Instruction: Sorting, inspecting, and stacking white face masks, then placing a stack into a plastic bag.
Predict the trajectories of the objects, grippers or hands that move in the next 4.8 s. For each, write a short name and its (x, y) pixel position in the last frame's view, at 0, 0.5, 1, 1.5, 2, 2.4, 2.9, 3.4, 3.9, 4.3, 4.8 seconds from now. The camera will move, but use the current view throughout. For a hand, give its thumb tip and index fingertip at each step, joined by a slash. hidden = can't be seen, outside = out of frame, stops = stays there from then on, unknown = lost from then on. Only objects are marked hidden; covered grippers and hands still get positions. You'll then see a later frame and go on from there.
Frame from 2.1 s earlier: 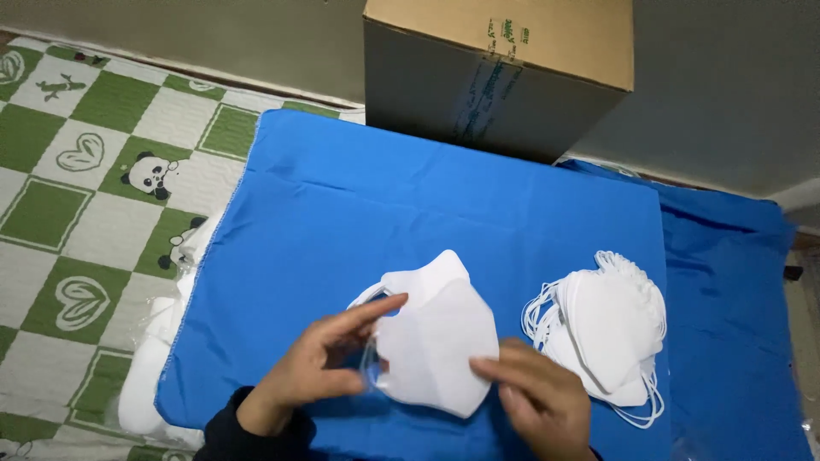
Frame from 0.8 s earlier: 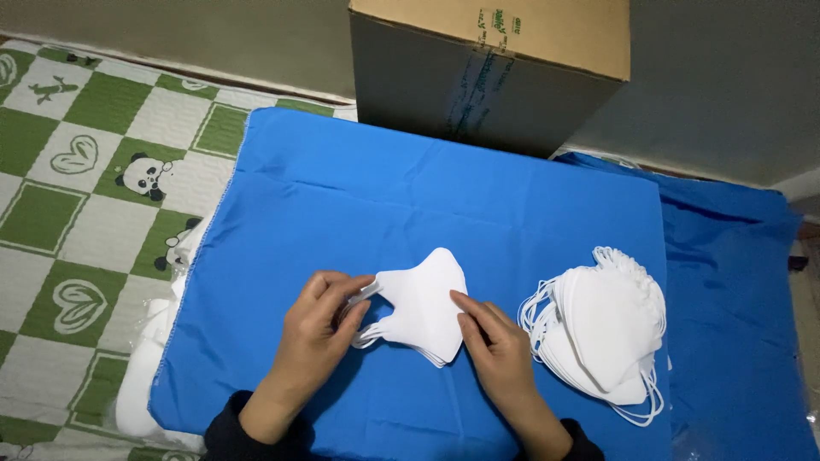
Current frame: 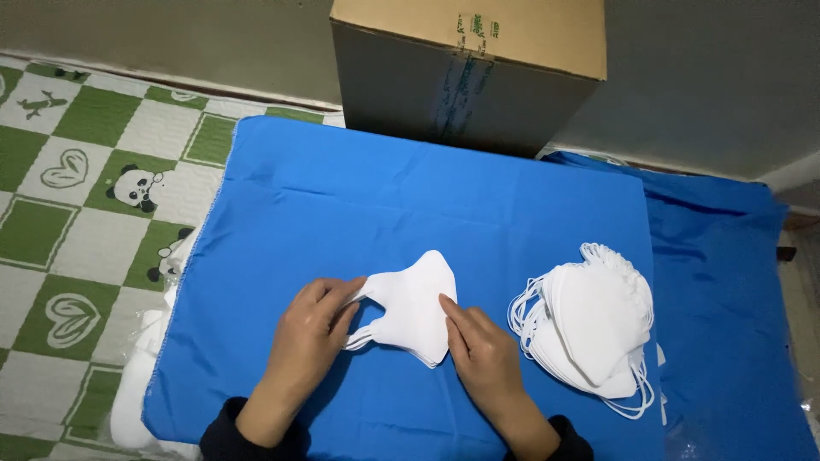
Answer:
white face mask: (601, 316) (601, 316) (609, 308) (611, 311) (596, 381) (429, 348) (416, 304) stops
left hand: (355, 309)/(360, 281) (366, 306)/(355, 271) (359, 304)/(354, 274) (358, 301)/(352, 273) (369, 346)/(368, 281) (372, 357)/(384, 299) (360, 313)/(362, 284) (354, 307)/(353, 282) (354, 314)/(358, 285) (360, 305)/(353, 271) (352, 301)/(348, 273)
right hand: (450, 324)/(444, 294) (538, 333)/(559, 298) (574, 346)/(594, 314) (578, 347)/(596, 317) (690, 363)/(700, 358) (488, 384)/(458, 369) (455, 321)/(449, 295) (442, 321)/(441, 293) (444, 323)/(442, 294) (498, 334)/(505, 300) (563, 353)/(595, 313)

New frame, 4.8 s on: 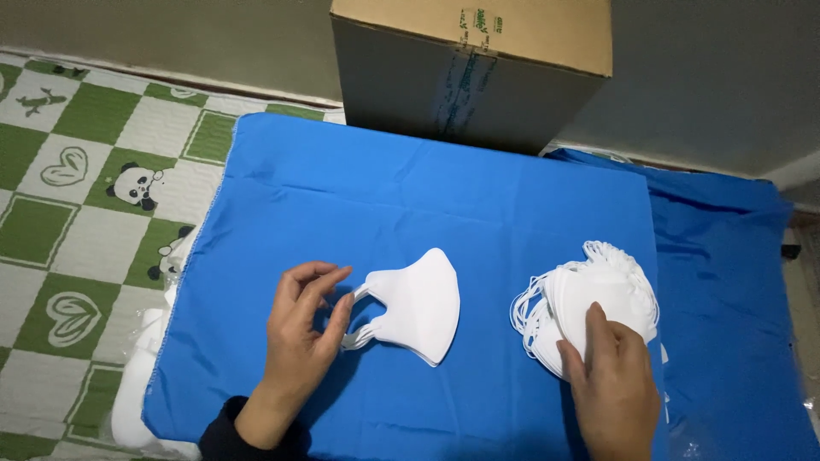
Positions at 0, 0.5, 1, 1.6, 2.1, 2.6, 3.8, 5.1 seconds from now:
white face mask: (605, 307) (606, 312) (608, 314) (616, 355) (429, 341) (423, 307) (415, 306) (415, 306)
white face mask: hidden hidden hidden hidden (603, 319) (603, 319) (603, 319) (572, 402)
left hand: (352, 301)/(349, 272) (353, 303)/(349, 275) (355, 305)/(350, 274) (362, 326)/(363, 286) (370, 360)/(380, 308) (357, 314)/(357, 284) (363, 313)/(357, 279) (352, 381)/(374, 301)
right hand: (565, 353)/(597, 312) (585, 359)/(600, 333) (581, 361)/(594, 331) (635, 382)/(661, 443) (486, 364)/(477, 339) (462, 315)/(456, 285) (462, 320)/(462, 286) (675, 361)/(684, 361)

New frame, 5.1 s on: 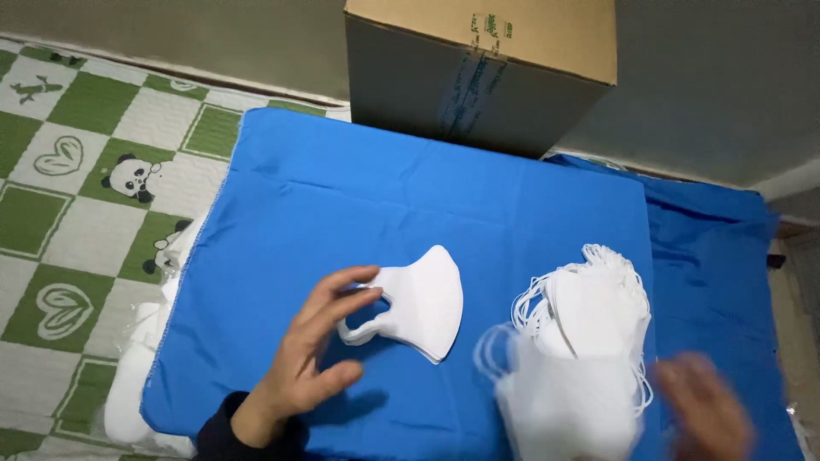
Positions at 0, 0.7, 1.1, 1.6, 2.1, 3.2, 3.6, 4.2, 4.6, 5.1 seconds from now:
white face mask: (570, 403) (439, 311) (430, 298) (428, 298) (432, 297) (432, 297) (432, 297) (432, 297) hidden hidden
white face mask: hidden (603, 318) (603, 318) (603, 318) (603, 318) (608, 336) (545, 326) (436, 309) (429, 302) (424, 302)
left hand: (366, 372)/(386, 296) (371, 314)/(376, 291) (365, 303)/(368, 284) (361, 310)/(366, 278) (372, 306)/(362, 270) (354, 354)/(364, 315) (348, 433)/(405, 299) (360, 314)/(363, 283) (362, 305)/(362, 278) (365, 305)/(364, 277)
right hand: (671, 366)/(679, 366) (482, 323)/(473, 313) (462, 309)/(458, 286) (456, 308)/(451, 287) (469, 314)/(474, 282) (625, 381)/(626, 351) unknown

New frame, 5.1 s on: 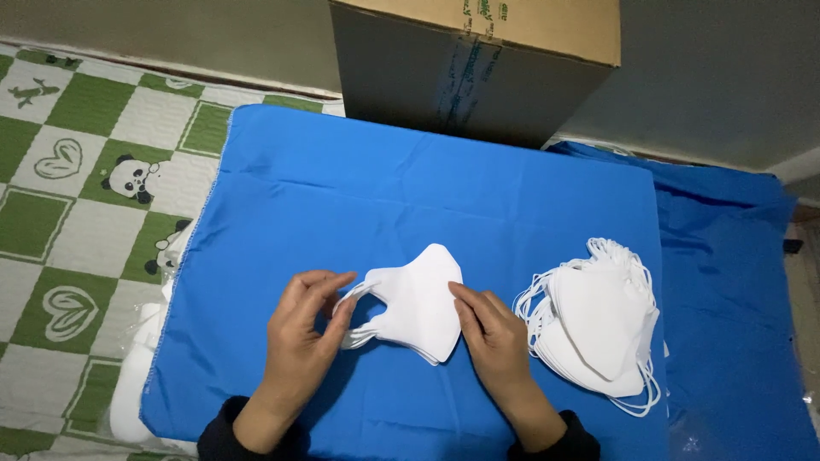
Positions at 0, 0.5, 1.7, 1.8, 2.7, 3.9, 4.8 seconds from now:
white face mask: (605, 314) (605, 314) (617, 333) (620, 355) (427, 308) (423, 299) (421, 297)
white face mask: hidden hidden hidden hidden (605, 310) (605, 310) (603, 292)
left hand: (357, 306)/(355, 277) (360, 310)/(360, 277) (334, 357)/(357, 313) (350, 365)/(367, 316) (353, 310)/(360, 288) (358, 309)/(362, 277) (299, 322)/(320, 287)
right hand: (456, 305)/(452, 284) (457, 306)/(454, 282) (631, 375)/(623, 347) (653, 380)/(646, 370) (466, 320)/(460, 303) (456, 306)/(456, 285) (563, 329)/(588, 298)

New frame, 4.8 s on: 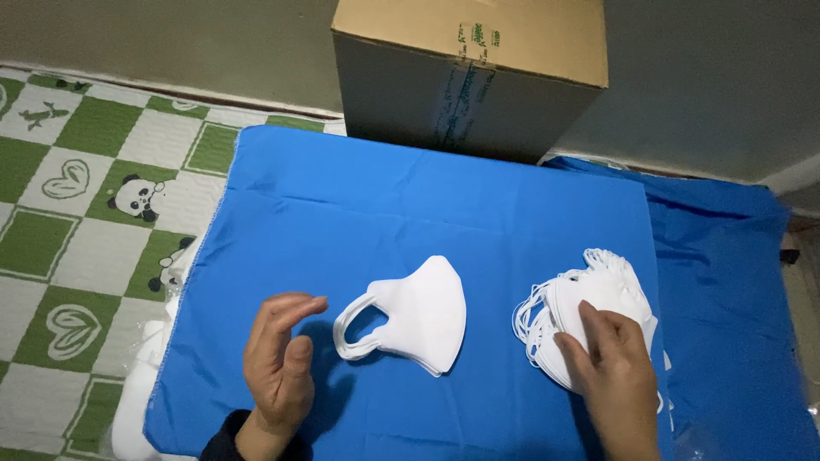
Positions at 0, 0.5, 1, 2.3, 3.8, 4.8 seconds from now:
white face mask: (600, 307) (613, 321) (470, 420) (414, 316) stops
white face mask: hidden hidden (592, 326) (592, 326) (606, 321) (442, 427)
left hand: (303, 338)/(323, 304) (319, 337)/(329, 305) (325, 435)/(387, 310) (357, 328)/(361, 296) (326, 332)/(337, 306) outside/(399, 329)
right hand: (561, 344)/(585, 313) (610, 355)/(614, 333) (561, 453)/(566, 447) (453, 328)/(450, 306) (573, 354)/(600, 318) outside/(473, 433)

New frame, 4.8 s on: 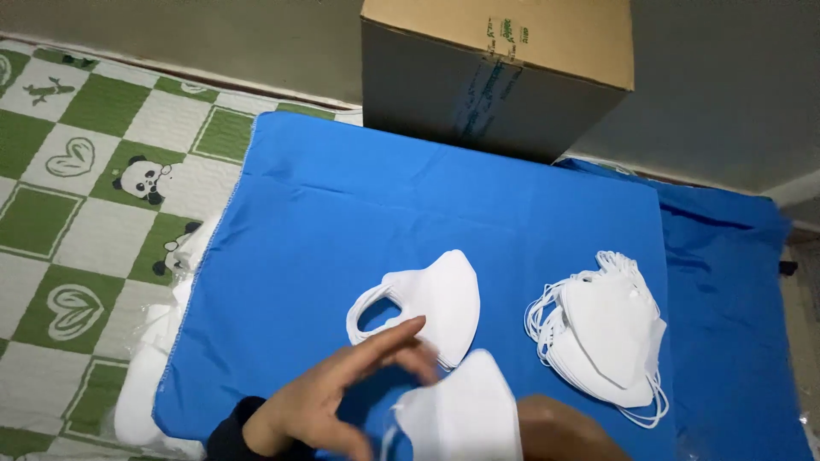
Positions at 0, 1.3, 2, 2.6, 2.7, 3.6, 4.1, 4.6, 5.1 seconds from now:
white face mask: (464, 416) (436, 308) (428, 306) (434, 305) (434, 305) (434, 305) (434, 305) hidden hidden
white face mask: (611, 324) (611, 324) (611, 324) (611, 324) (617, 313) (521, 319) (446, 324) (429, 307) (434, 308)
left hand: (374, 450)/(418, 318) (366, 317)/(368, 285) (360, 318)/(366, 285) (337, 321)/(343, 293) (332, 319)/(343, 293) (343, 411)/(398, 309) (364, 327)/(370, 294) (363, 311)/(365, 287) (370, 313)/(368, 286)
right hand: (492, 453)/(487, 424) (470, 325)/(468, 299) (460, 325)/(451, 298) (564, 352)/(593, 321) (570, 352)/(595, 323) unknown

